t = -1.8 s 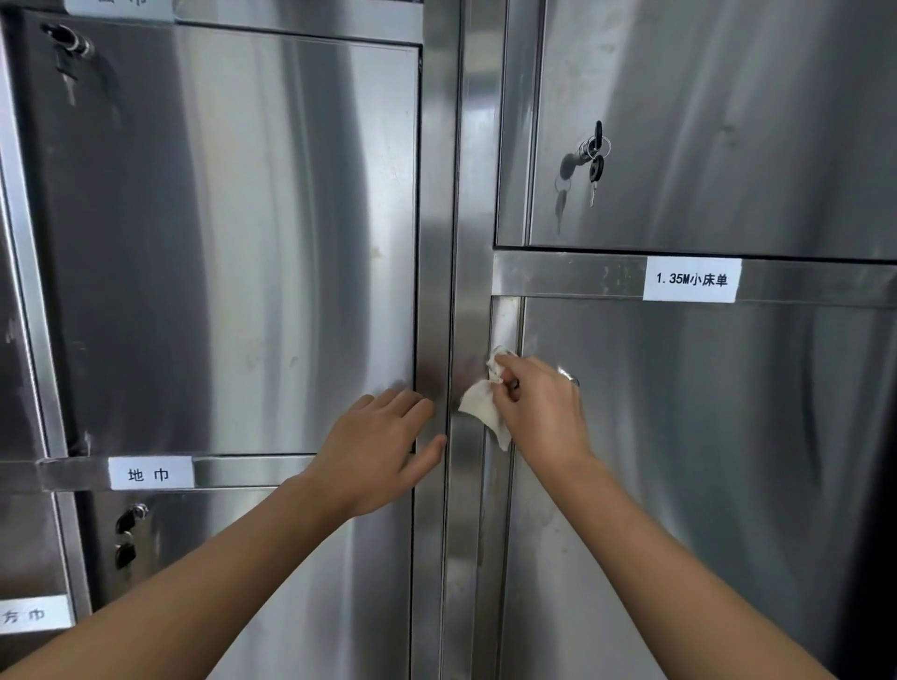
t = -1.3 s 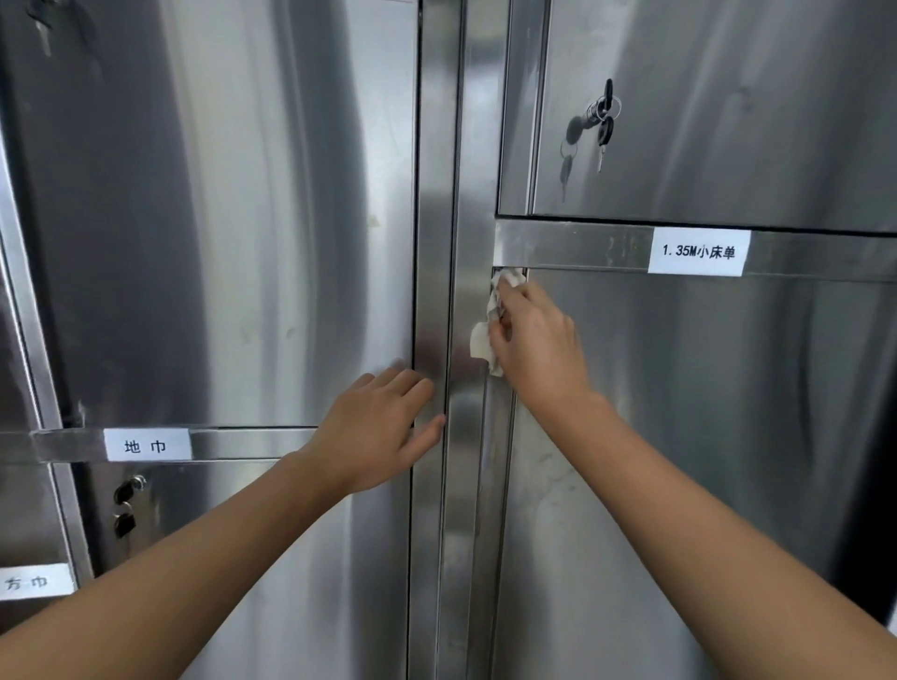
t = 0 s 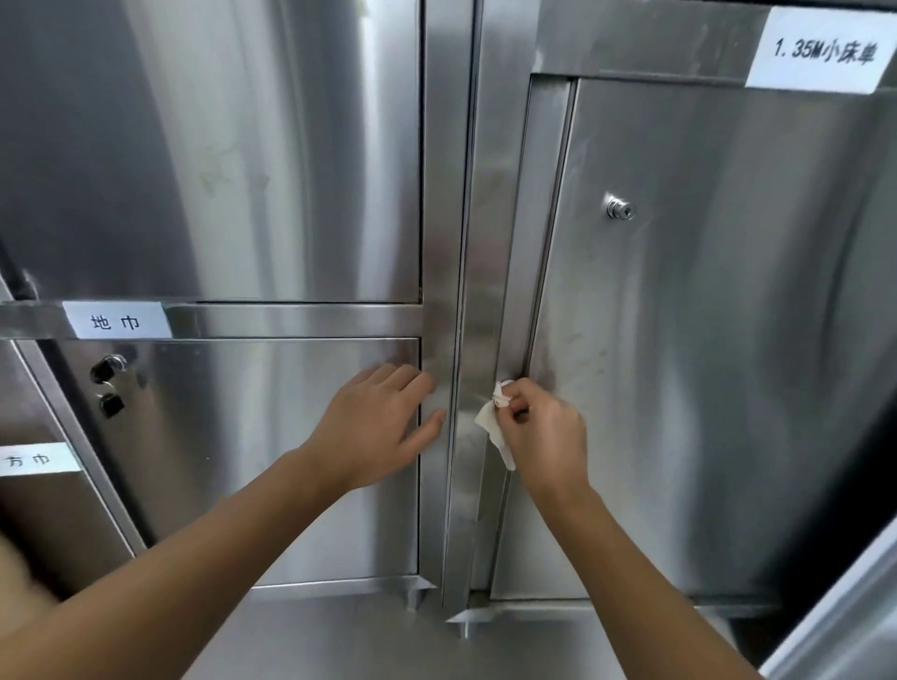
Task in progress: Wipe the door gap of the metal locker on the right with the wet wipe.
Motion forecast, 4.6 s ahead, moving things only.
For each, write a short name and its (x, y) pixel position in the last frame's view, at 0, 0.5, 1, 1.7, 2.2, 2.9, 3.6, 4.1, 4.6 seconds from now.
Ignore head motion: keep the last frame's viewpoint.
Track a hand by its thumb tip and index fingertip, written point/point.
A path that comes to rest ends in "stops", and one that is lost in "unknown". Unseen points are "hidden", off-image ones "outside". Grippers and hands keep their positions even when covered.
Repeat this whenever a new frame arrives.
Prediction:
white wet wipe: (496, 422) (499, 356) (489, 451) (482, 492) (478, 506) (473, 569) (476, 615) (490, 620) (496, 598)
left hand: (437, 409)/(419, 399) (440, 409)/(423, 398) (442, 434)/(429, 422) (438, 483)/(425, 473) (426, 500)/(413, 492) (431, 543)/(419, 534) (439, 576)/(422, 574) (439, 602)/(428, 597) (443, 601)/(433, 594)
right hand: (504, 405)/(500, 399) (516, 336)/(509, 332) (498, 435)/(492, 425) (489, 479)/(492, 457) (490, 491)/(490, 470) (481, 555)/(478, 543) (486, 599)/(485, 589) (504, 606)/(504, 605) (510, 592)/(502, 587)

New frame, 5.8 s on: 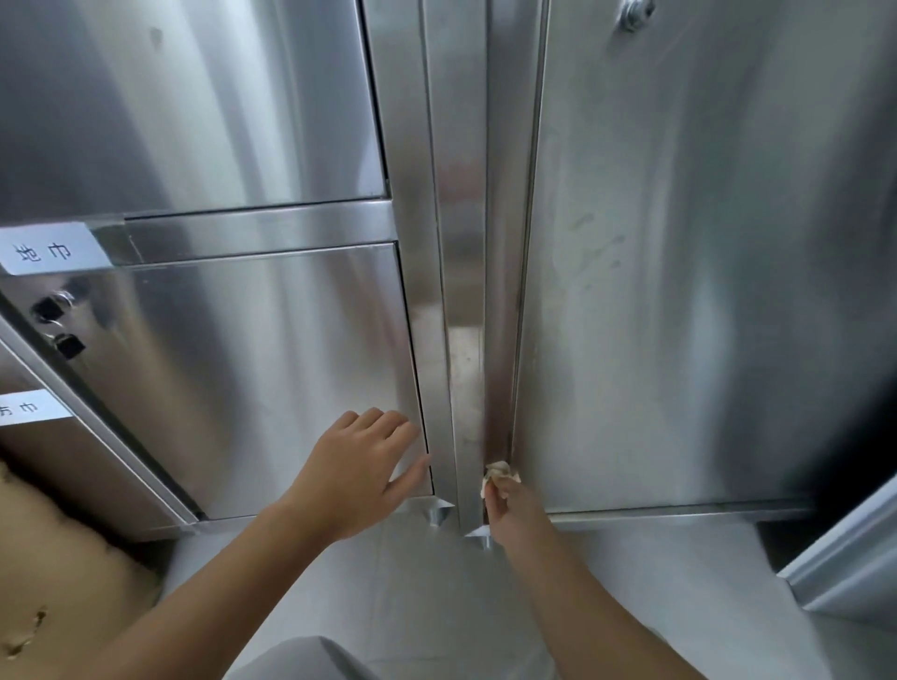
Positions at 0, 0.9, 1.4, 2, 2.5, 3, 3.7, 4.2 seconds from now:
white wet wipe: (499, 475) (506, 334) (510, 153) (503, 97) (491, 431) (558, 422) hidden hidden
left hand: (423, 451)/(408, 441) (418, 374)/(404, 363) (413, 246)/(397, 239) (416, 192)/(390, 191) (436, 345)/(418, 335) (459, 358)/(428, 378) unknown
right hand: (493, 475)/(491, 473) (496, 335)/(487, 338) (533, 164)/(537, 163) (534, 69)/(514, 66) (505, 404)/(491, 396) (578, 395)/(587, 385) unknown

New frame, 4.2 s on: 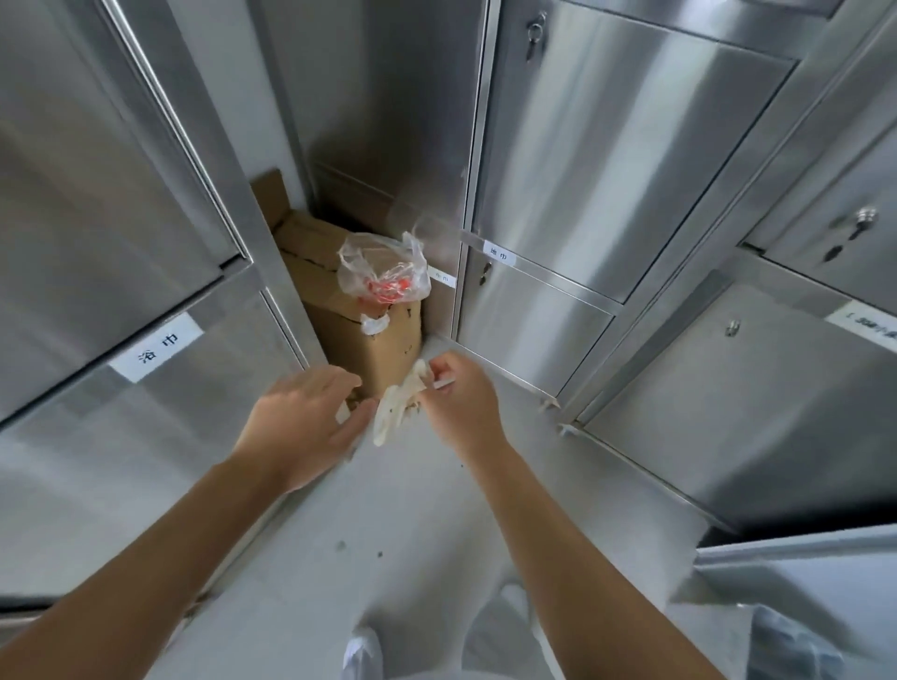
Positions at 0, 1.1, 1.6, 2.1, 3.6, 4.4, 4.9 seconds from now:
white wet wipe: (398, 401) (738, 556) (717, 513) (680, 515) (573, 440) (570, 436) (570, 433)
left hand: (375, 394)/(357, 391) (738, 554)/(695, 526) (706, 511)/(660, 488) (647, 496)/(616, 475) (570, 432)/(563, 426) (558, 430)/(551, 424) (559, 430)/(552, 424)
right hand: (421, 373)/(423, 380) (776, 538)/(771, 548) (745, 490)/(746, 502) (703, 496)/(706, 507) (582, 438)/(583, 434) (577, 436)/(577, 425) (574, 435)/(577, 422)

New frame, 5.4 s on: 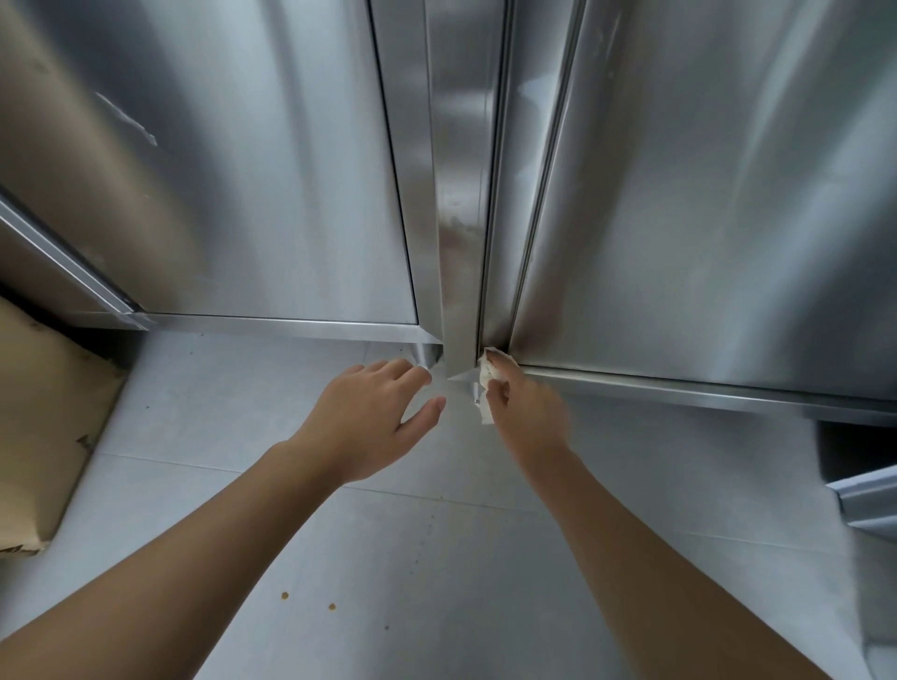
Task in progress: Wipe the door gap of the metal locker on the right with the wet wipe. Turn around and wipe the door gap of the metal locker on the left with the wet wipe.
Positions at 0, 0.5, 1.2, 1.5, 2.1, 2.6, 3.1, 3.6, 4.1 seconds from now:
white wet wipe: (486, 386) (490, 385) (490, 394) (484, 388) (483, 385) (525, 429) hidden hidden hidden
right hand: (500, 382)/(487, 351) (508, 383)/(492, 350) (508, 378)/(492, 353) (498, 378)/(482, 358) (495, 382)/(484, 356) (533, 398)/(513, 396) unknown

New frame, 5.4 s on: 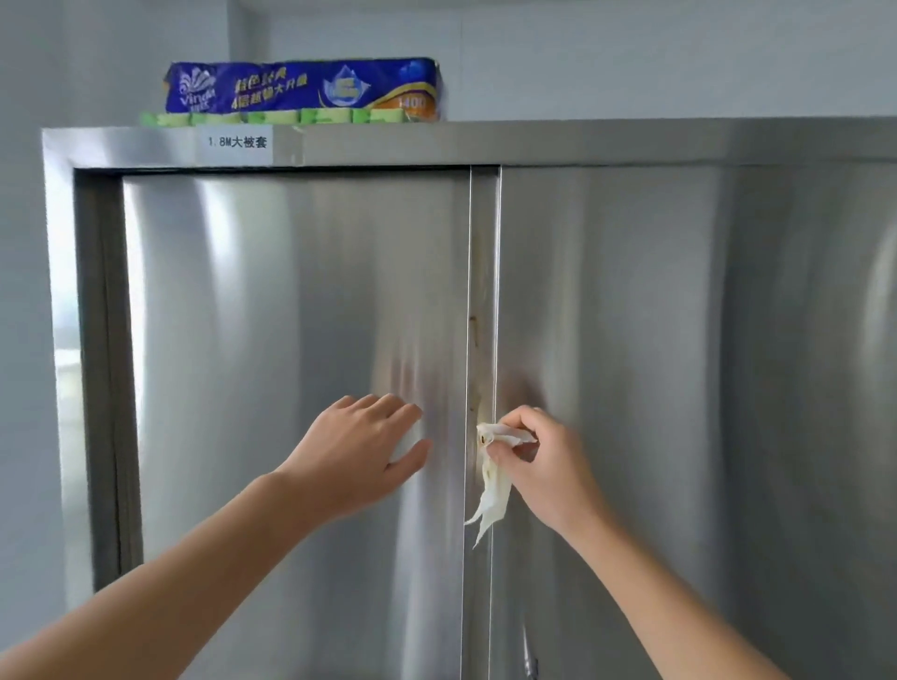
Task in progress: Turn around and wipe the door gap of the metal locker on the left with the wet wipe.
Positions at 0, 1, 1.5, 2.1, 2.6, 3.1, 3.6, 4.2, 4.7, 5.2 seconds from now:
white wet wipe: (493, 474) (453, 281) (485, 286) (483, 248) (482, 265) (482, 262) (480, 255) (479, 315) (477, 328) (478, 339)
left hand: (427, 438)/(411, 427) (411, 269)/(403, 269) (412, 285)/(401, 285) (425, 265)/(413, 265) (427, 278)/(415, 280) (428, 280)/(415, 282) (427, 289)/(411, 291) (438, 316)/(424, 317) (439, 324)/(422, 326) (427, 331)/(413, 330)
right hand: (492, 445)/(499, 446) (468, 253)/(469, 251) (523, 259)/(501, 255) (497, 238)/(491, 226) (494, 253)/(489, 249) (489, 247)/(489, 247) (494, 239)/(489, 240) (488, 290)/(489, 298) (486, 302)/(490, 313) (487, 312)/(489, 325)

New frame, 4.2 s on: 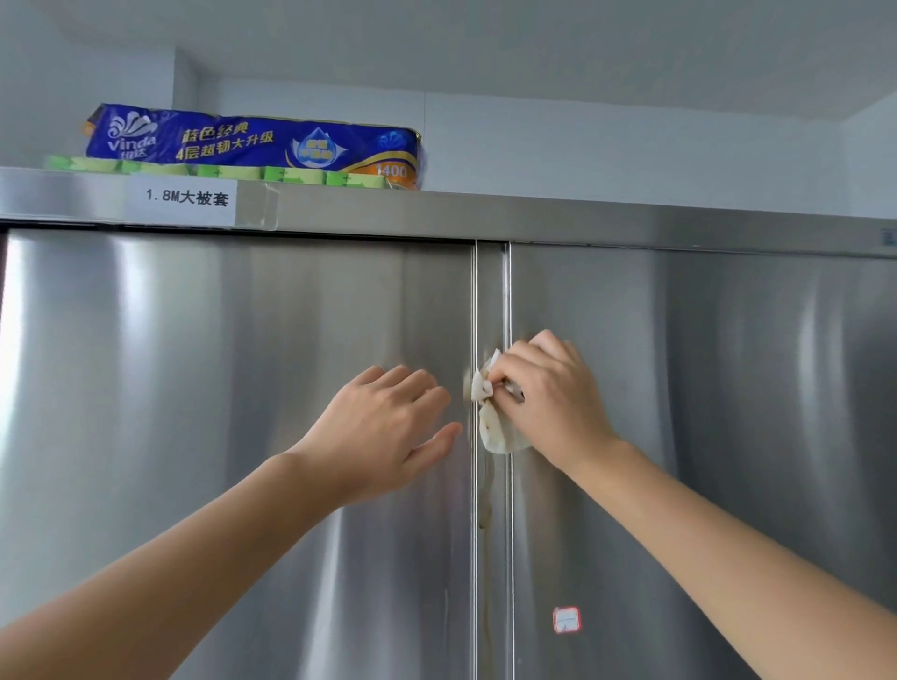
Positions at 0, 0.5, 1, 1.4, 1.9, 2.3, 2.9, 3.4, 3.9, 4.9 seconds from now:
white wet wipe: (492, 409) (491, 426) (492, 439) (492, 481) (491, 535) (489, 593) (491, 624) (489, 638) (488, 637) outside
left hand: (453, 417)/(427, 414) (455, 428)/(426, 427) (439, 436)/(414, 432) (426, 476)/(396, 470) (425, 517)/(400, 505) (431, 571)/(408, 555) (417, 593)/(389, 584) (424, 590)/(400, 577) (435, 621)/(412, 604) outside
right hand: (501, 379)/(504, 389) (500, 393)/(506, 407) (501, 406)/(505, 422) (504, 439)/(508, 459) (502, 493)/(506, 509) (499, 545)/(505, 564) (502, 572)/(506, 590) (503, 589)/(505, 611) (503, 594)/(502, 607) outside

